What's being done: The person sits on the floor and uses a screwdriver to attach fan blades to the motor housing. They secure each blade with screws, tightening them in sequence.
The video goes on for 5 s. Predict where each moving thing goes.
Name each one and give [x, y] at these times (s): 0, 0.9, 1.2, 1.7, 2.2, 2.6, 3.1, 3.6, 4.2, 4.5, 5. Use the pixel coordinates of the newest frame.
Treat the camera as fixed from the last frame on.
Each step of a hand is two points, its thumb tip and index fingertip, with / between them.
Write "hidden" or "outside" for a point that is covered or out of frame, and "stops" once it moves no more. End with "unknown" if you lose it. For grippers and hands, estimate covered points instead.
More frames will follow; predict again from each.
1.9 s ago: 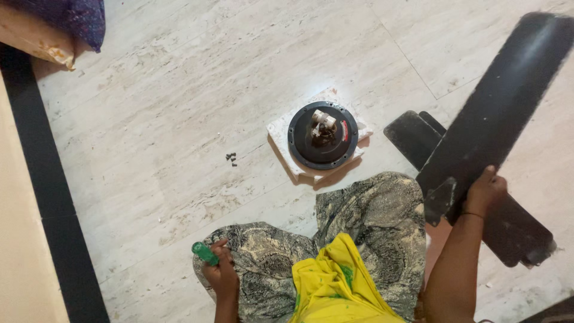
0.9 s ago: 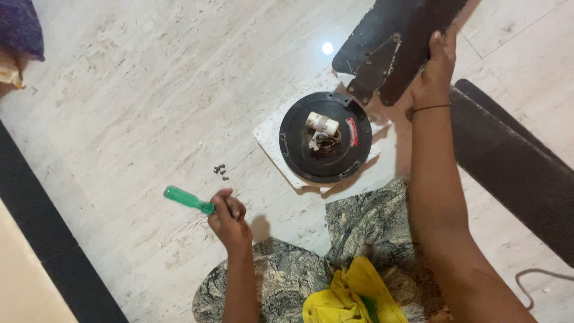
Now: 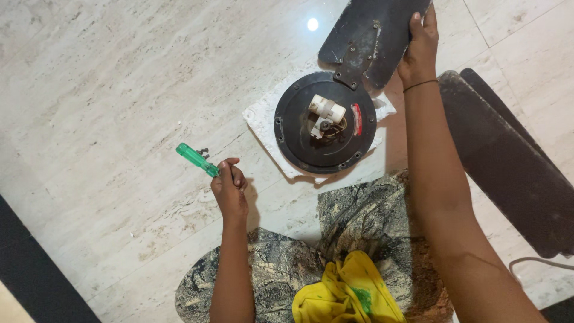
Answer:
green-handled screwdriver: [206, 166] [214, 166] [214, 165] [214, 166] [217, 184] [225, 189] [206, 174] [205, 172] [226, 79] [295, 16] [309, 20]
dark fan blade with bracket: [377, 29] [363, 34] [361, 32] [343, 17] [343, 17] [343, 17] [343, 17] [343, 17] [343, 17] [352, 16] [349, 23]
small metal screw: hidden hidden hidden hidden hidden hidden [337, 85] hidden hidden hidden [330, 75]
left hand: [223, 162]/[236, 163] [228, 161]/[243, 162] [228, 161]/[244, 162] [230, 162]/[245, 158] [227, 176]/[245, 157] [239, 188]/[259, 160] [234, 172]/[232, 155] [234, 170]/[234, 154] [243, 85]/[256, 86] [299, 19]/[296, 28] [314, 21]/[312, 37]
right hand: [414, 14]/outside [408, 16]/[407, 0] [408, 17]/[397, 8] [431, 5]/outside [251, 196]/[236, 188] [257, 198]/[249, 187] [342, 84]/[339, 76] [338, 84]/[331, 79] [334, 87]/[328, 83] [330, 87]/[326, 82] [339, 77]/[334, 68]

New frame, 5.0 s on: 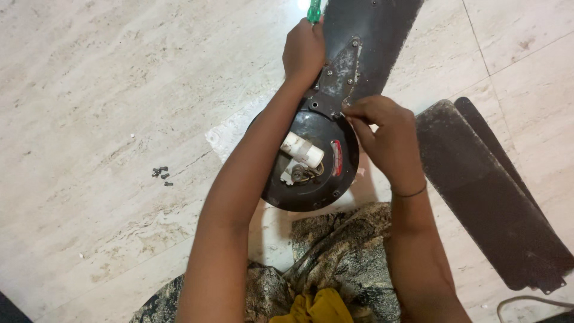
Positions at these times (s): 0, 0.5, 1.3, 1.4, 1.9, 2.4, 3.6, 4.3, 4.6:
green-handled screwdriver: [314, 13] [314, 14] [311, 17] [312, 19] [312, 19] [316, 20] [430, 181] [364, 99] [360, 103]
dark fan blade with bracket: [366, 34] [370, 33] [364, 37] [364, 39] [364, 39] [365, 41] [343, 66] stops
small metal screw: [339, 115] [331, 112] [333, 111] [331, 113] [332, 114] [338, 114] [338, 114] [345, 101] [345, 103]
left hand: [321, 16]/[315, 34] [322, 15]/[320, 31] [318, 16]/[316, 26] [317, 16]/[315, 26] [319, 17]/[314, 29] [319, 23]/[315, 32] [300, 262]/[282, 221] [321, 243]/[318, 219] [321, 244]/[318, 218]
right hand: [349, 117]/[345, 107] [339, 118]/[334, 107] [337, 115]/[338, 108] [333, 116]/[340, 111] [335, 117]/[345, 114] [349, 105]/[342, 97] [465, 176]/[509, 186] [389, 90]/[385, 79] [383, 96]/[375, 88]

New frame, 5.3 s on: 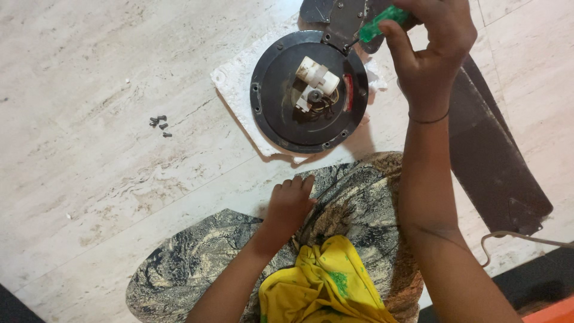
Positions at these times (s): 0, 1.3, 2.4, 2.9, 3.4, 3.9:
green-handled screwdriver: [372, 30] [366, 26] [367, 28] [365, 27] [368, 26] [362, 21]
right hand: [378, 21]/outside [378, 23]/outside [372, 20]/outside [363, 25]/outside [368, 16]/outside [377, 6]/outside

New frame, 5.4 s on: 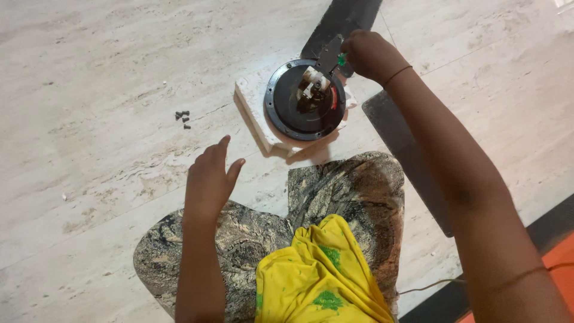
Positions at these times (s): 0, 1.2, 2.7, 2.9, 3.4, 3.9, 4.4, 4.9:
green-handled screwdriver: [341, 60] [344, 53] [366, 64] [379, 69] [378, 60] [370, 55] stops
small metal screw: hidden [325, 66] hidden [340, 64] stops
left hand: [242, 161]/[226, 137] [232, 149]/[216, 129] [241, 184]/[224, 169] [237, 184]/[220, 169] [238, 185]/[221, 170] [241, 184]/[225, 170] stops
right hand: [348, 55]/[347, 55] [349, 52]/[355, 47] [387, 61]/[397, 50] [401, 72]/[405, 63] [386, 61]/[399, 45] [377, 56]/[386, 39] [371, 54]/[377, 38] [371, 54]/[376, 38]

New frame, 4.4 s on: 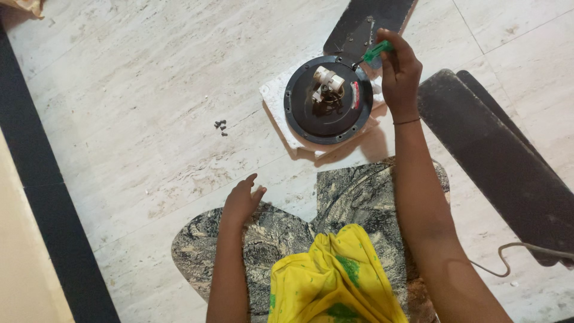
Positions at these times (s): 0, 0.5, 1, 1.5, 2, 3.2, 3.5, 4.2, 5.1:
green-handled screwdriver: [371, 54] [371, 53] [364, 53] [365, 57] [337, 66] [346, 47] [349, 49] [347, 48] [352, 45]
small metal screw: [354, 66] [356, 65] [354, 66] [345, 72] hidden [337, 69] [338, 67] [338, 66] [342, 63]
right hand: [382, 50]/[383, 32] [379, 51]/[378, 33] [370, 45]/[365, 32] [374, 46]/[378, 30] [343, 52]/[333, 41] [349, 30]/[356, 20] [358, 37]/[358, 24] [358, 36]/[348, 22] [361, 35]/[354, 22]

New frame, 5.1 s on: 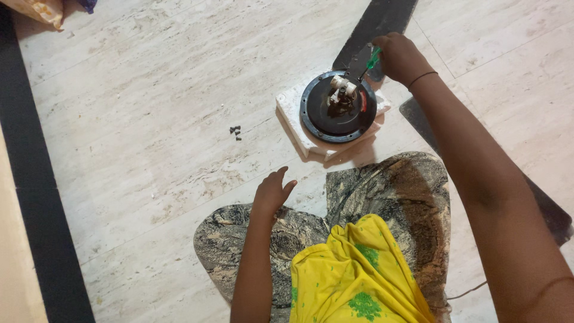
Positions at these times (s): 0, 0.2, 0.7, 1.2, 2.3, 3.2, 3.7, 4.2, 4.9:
green-handled screwdriver: [371, 62] [367, 64] [368, 63] [369, 64] [374, 68] [365, 76] [366, 69] [365, 74] [364, 79]
right hand: [380, 54]/[374, 45] [373, 57]/[369, 50] [369, 51]/[382, 48] [380, 65]/[370, 56] [387, 61]/[378, 60] [376, 67]/[378, 61] [379, 61]/[378, 65] [366, 73]/[367, 67] [377, 70]/[374, 70]

